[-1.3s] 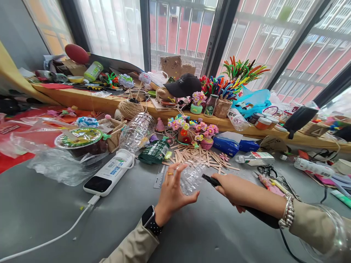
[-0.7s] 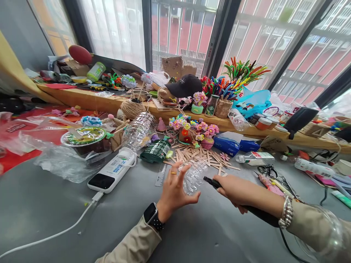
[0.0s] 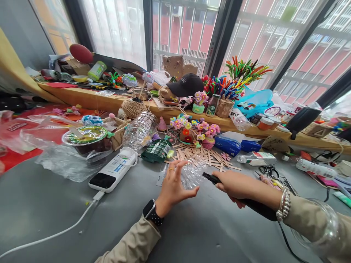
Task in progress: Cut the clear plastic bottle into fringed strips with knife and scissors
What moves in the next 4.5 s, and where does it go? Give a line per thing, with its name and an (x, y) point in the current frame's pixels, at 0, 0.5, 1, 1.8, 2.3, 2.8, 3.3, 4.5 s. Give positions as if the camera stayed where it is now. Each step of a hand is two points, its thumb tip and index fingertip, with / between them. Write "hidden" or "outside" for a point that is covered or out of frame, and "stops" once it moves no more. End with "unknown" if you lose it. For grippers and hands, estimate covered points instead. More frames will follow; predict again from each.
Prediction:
black utility knife: (240, 197) (245, 205) (243, 205) (241, 200) (239, 200) (242, 192) (240, 190) (244, 199)
left hand: (196, 187)/(189, 163) (198, 194)/(193, 169) (197, 194)/(192, 168) (196, 192)/(191, 167) (192, 183)/(184, 162) (190, 180)/(182, 160) (196, 186)/(186, 159) (197, 192)/(193, 168)
right hand: (220, 185)/(215, 186) (226, 193)/(218, 194) (227, 193)/(217, 194) (223, 191)/(216, 192) (217, 186)/(210, 183) (218, 183)/(211, 182) (217, 180)/(217, 186) (223, 190)/(230, 203)

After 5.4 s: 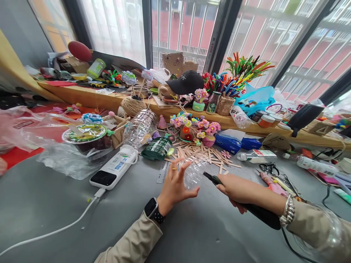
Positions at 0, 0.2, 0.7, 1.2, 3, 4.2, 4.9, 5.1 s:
clear plastic bottle section: (193, 172) (190, 172) (187, 166) (176, 161) (176, 159) (180, 161) (190, 159) (191, 161)
black utility knife: (242, 199) (243, 198) (250, 196) (226, 182) (217, 186) stops
small metal scissors: hidden hidden hidden hidden hidden (256, 160) (224, 147) (224, 147)
left hand: (196, 187)/(192, 164) (194, 184)/(188, 161) (186, 175)/(175, 156) (176, 167)/(165, 153) (170, 164)/(162, 154) (178, 169)/(165, 151) (194, 175)/(175, 149) (195, 179)/(174, 150)
right hand: (220, 189)/(219, 194) (221, 187)/(220, 192) (232, 184)/(235, 183) (217, 176)/(214, 173) (282, 164)/(283, 162) (255, 163)/(256, 155) (207, 156)/(217, 141) (209, 157)/(217, 140)

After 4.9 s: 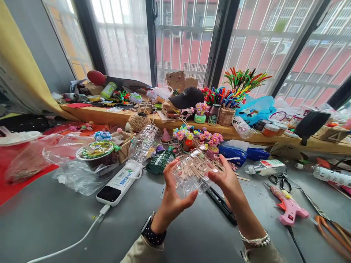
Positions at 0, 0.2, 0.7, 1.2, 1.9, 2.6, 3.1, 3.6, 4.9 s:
clear plastic bottle section: (192, 174) (193, 175) (194, 176) (194, 176) (181, 178) (188, 183) (193, 193) (191, 180) (187, 171)
small metal scissors: (226, 161) (225, 161) (226, 158) (225, 155) hidden hidden hidden hidden (209, 189)
left hand: (196, 191)/(177, 164) (197, 195)/(176, 165) (197, 195)/(177, 167) (186, 180)/(179, 164) (159, 172)/(190, 171) (166, 174)/(195, 178) (172, 180)/(198, 179) (170, 177)/(193, 172) (188, 174)/(170, 161)
right hand: (208, 170)/(219, 154) (210, 172)/(219, 153) (208, 169)/(223, 151) (204, 175)/(221, 149) (207, 169)/(211, 171) (200, 175)/(198, 177) (201, 179)/(200, 180) (205, 174)/(206, 178) (216, 199)/(213, 216)

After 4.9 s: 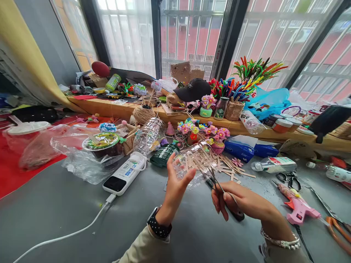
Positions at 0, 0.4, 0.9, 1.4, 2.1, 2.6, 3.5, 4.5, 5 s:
clear plastic bottle section: (192, 164) (195, 172) stops
small metal scissors: (216, 183) (215, 189) (210, 190) (210, 190) (209, 189) (209, 188) (210, 187) stops
left hand: (193, 168)/(175, 154) (195, 174)/(180, 159) (194, 175)/(182, 161) (195, 177)/(184, 162) (193, 175)/(182, 161) (193, 176)/(181, 159) (195, 180)/(182, 159) (195, 183)/(182, 158) (189, 175)/(179, 155)
right hand: (223, 195)/(218, 211) (213, 191)/(220, 213) (210, 193)/(213, 212) (209, 192)/(212, 211) (204, 195)/(211, 211) (206, 195)/(211, 212) (206, 193)/(214, 212) stops

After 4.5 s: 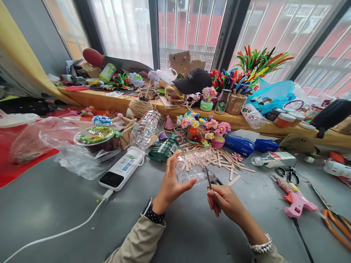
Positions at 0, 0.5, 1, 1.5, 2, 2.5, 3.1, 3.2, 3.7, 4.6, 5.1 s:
left hand: (195, 179)/(181, 153) (188, 170)/(178, 150) (190, 173)/(181, 151) (189, 172)/(179, 151) (190, 174)/(180, 152) (189, 173)/(179, 152) (189, 173)/(180, 151) (190, 174)/(180, 152) (189, 173)/(180, 152) (190, 175)/(180, 152) (185, 170)/(180, 153)
right hand: (206, 190)/(212, 208) (208, 190)/(214, 206) (209, 194)/(214, 208) (207, 189)/(215, 206) (210, 194)/(209, 205) (208, 189)/(206, 201) (209, 190)/(211, 205) (209, 192)/(211, 206) (208, 190)/(205, 204) (211, 192)/(206, 205) (207, 191)/(211, 201)

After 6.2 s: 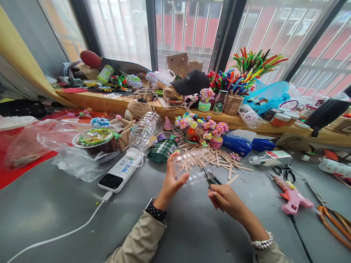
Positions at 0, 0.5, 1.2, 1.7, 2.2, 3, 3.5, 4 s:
right hand: (207, 190)/(215, 204) (207, 192)/(211, 201) (207, 190)/(215, 207) (205, 189)/(215, 204) (204, 193)/(209, 201) (205, 192)/(208, 200) (206, 190)/(207, 199) (204, 189)/(205, 197)

